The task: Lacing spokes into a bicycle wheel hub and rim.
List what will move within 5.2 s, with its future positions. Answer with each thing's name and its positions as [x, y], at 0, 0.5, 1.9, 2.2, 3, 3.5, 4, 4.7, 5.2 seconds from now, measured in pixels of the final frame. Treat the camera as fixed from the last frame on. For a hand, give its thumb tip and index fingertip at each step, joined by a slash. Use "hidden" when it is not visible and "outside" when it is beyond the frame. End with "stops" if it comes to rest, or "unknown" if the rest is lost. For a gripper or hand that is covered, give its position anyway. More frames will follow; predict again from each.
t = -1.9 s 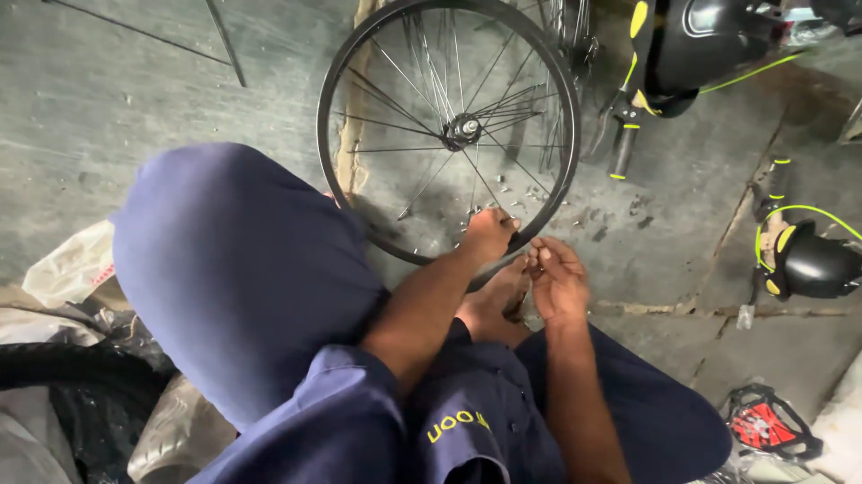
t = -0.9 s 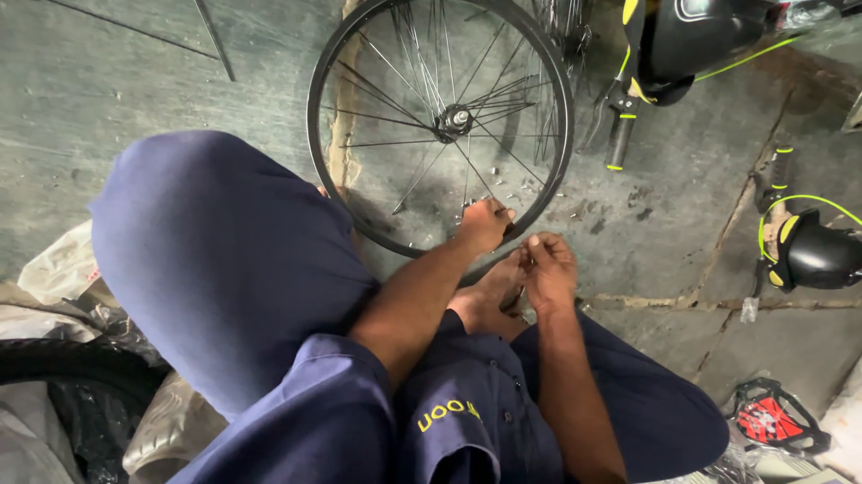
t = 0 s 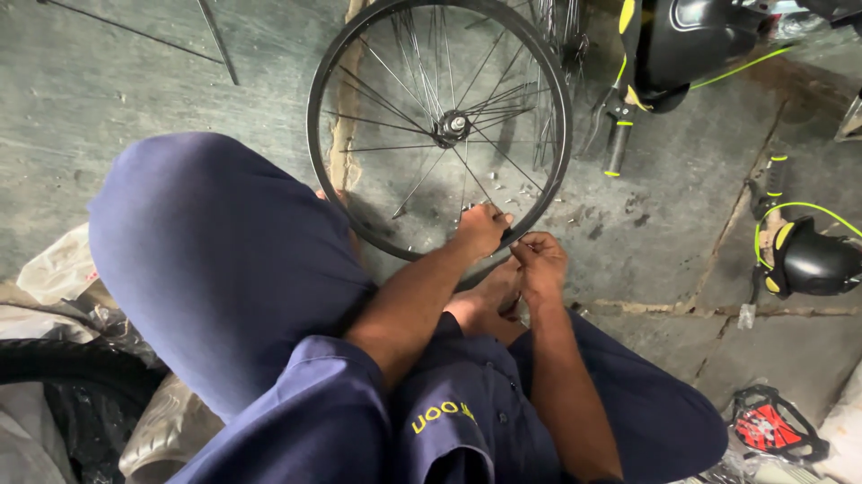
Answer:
black bicycle wheel with hub and spokes: [442, 126] [443, 128] [445, 127] [451, 126] [451, 127] [445, 125] [462, 129] stops
right hand: [514, 244]/[523, 241] [514, 242]/[524, 240] [512, 239]/[514, 228] [513, 239]/[516, 228] [505, 235]/[506, 232] [510, 238]/[509, 229] [499, 224]/[495, 222] [491, 229]/[489, 226] [491, 228]/[490, 226]

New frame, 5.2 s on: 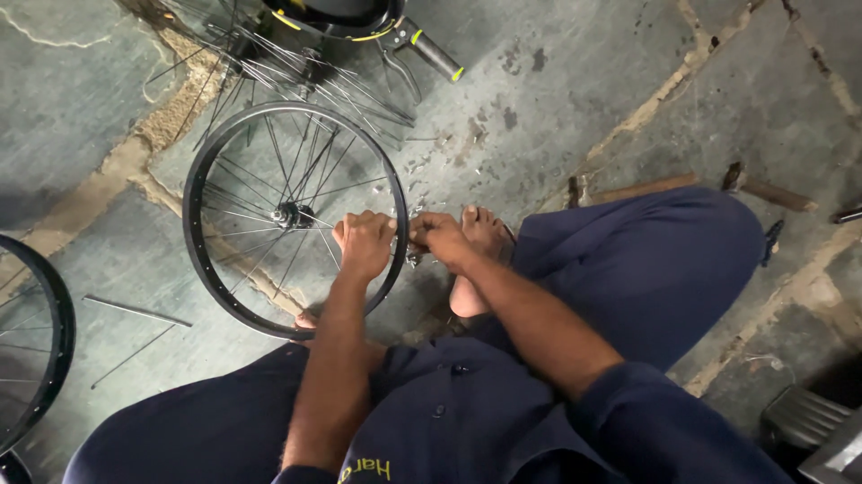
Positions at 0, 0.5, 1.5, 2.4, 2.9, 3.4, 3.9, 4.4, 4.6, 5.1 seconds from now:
black bicycle wheel with hub and spokes: [294, 219] [290, 213] [295, 203] [296, 204] [292, 206] [295, 200] stops
left hand: [394, 226]/[393, 226] [380, 223]/[361, 223] [390, 210]/[382, 211] [387, 212]/[380, 212] [380, 216]/[377, 214] [391, 209]/[376, 211] [395, 206]/[378, 204] stops
right hand: [409, 232]/[407, 233] [412, 219]/[410, 217] [424, 213]/[422, 205] [414, 220]/[410, 214] [414, 220]/[411, 217] [421, 215]/[419, 206] [408, 211]/[400, 210] [402, 202]/[404, 205] [400, 204]/[398, 204] [397, 202]/[395, 205]

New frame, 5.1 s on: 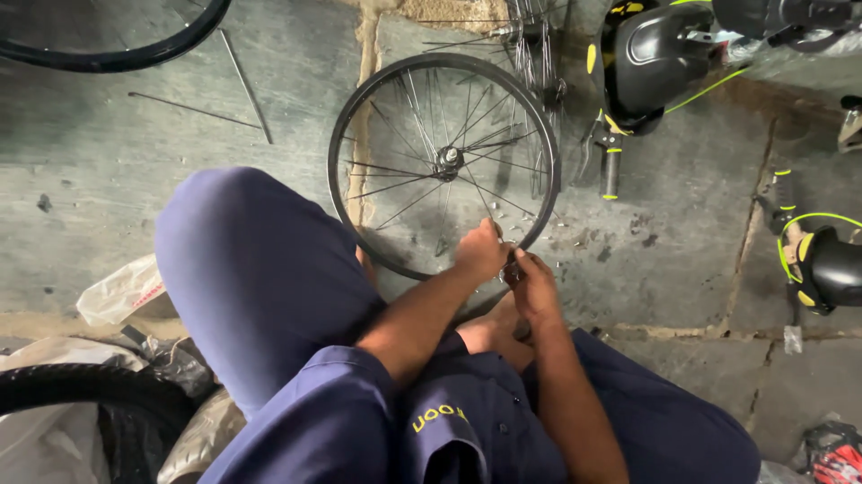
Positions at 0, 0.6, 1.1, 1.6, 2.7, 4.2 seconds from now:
black bicycle wheel with hub and spokes: [446, 165] [430, 160] [447, 154] [453, 153] [455, 151] [438, 171]
left hand: [510, 244]/[494, 233] [729, 301]/[707, 283] [429, 269]/[424, 259] [330, 211]/[325, 201] [607, 274]/[607, 259] [499, 257]/[507, 241]
right hand: [521, 252]/[513, 251] [496, 237]/[493, 246] [511, 232]/[508, 239] [513, 231]/[511, 238] [519, 233]/[517, 239] [512, 247]/[506, 255]

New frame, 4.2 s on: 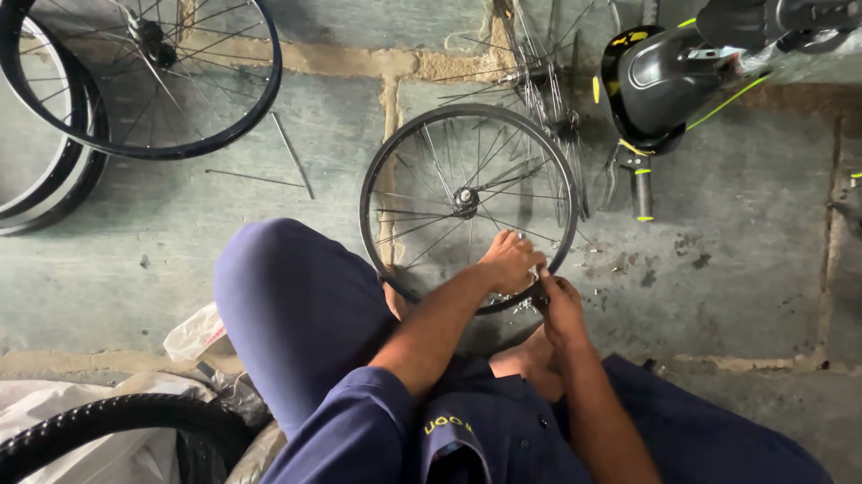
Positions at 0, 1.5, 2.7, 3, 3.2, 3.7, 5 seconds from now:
left hand: [532, 281]/[539, 266] [449, 196]/[451, 199] [487, 259]/[493, 262] [512, 292]/[507, 292] [522, 273]/[521, 276] [529, 266]/[528, 268] [529, 264]/[526, 269]
right hand: [546, 271]/[541, 280] [551, 275]/[545, 282] [540, 274]/[543, 280] [564, 274]/[562, 276] [565, 289]/[567, 280] [545, 286]/[544, 280] [534, 285]/[533, 283]

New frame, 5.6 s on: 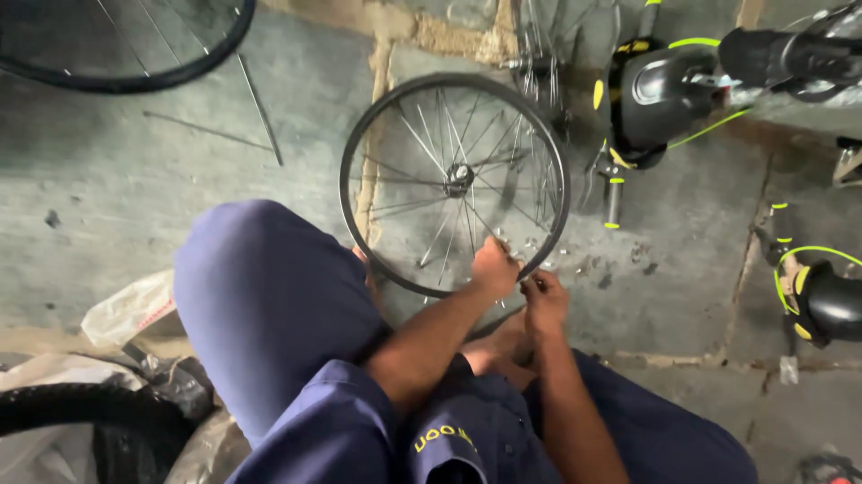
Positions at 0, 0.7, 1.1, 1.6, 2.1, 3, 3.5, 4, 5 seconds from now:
black bicycle wheel with hub and spokes: [455, 183] [461, 183] [464, 181] [465, 177] [466, 173] [464, 168] stops
left hand: [521, 259]/[505, 248] [525, 259]/[503, 245] [527, 259]/[507, 247] [526, 254]/[509, 242] [529, 252]/[509, 241] [516, 255]/[512, 254] [521, 249]/[516, 244] [520, 250]/[516, 246] [509, 240]/[510, 244]
right hand: [525, 279]/[526, 271] [527, 274]/[526, 268] [541, 278]/[536, 268] [537, 270]/[536, 264] [533, 267]/[533, 264] [541, 264]/[541, 265] [533, 273]/[532, 263] [526, 277]/[526, 270] [523, 272]/[527, 267]

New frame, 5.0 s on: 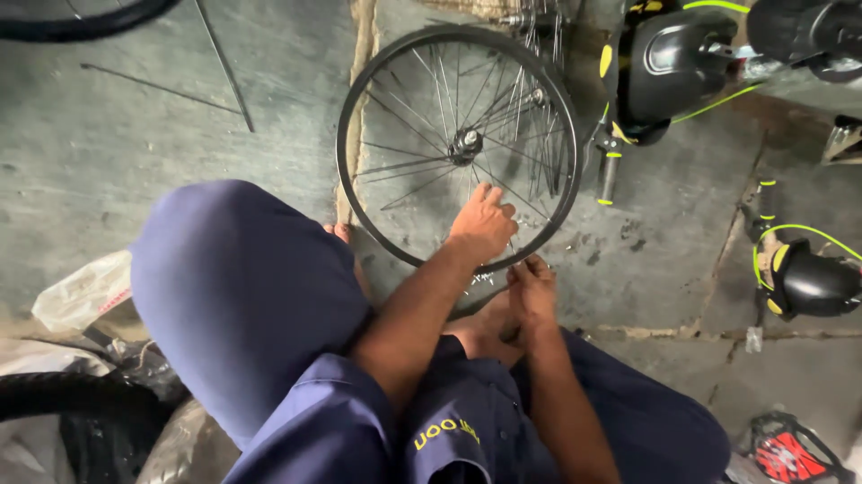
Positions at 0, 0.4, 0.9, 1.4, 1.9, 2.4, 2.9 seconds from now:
black bicycle wheel with hub and spokes: [459, 147] [459, 164] [462, 164] [463, 162] [466, 159] [466, 165] [467, 168]
left hand: [506, 231]/[506, 234] [517, 252]/[515, 251] [522, 252]/[524, 251] [531, 253]/[523, 244] [538, 250]/[530, 242] [530, 256]/[526, 245] [527, 261]/[529, 253]
right hand: [517, 260]/[521, 255] [525, 259]/[527, 254] [527, 262]/[531, 253] [531, 261]/[534, 253] [537, 257]/[538, 250] [540, 263]/[541, 256] [547, 253]/[542, 255]

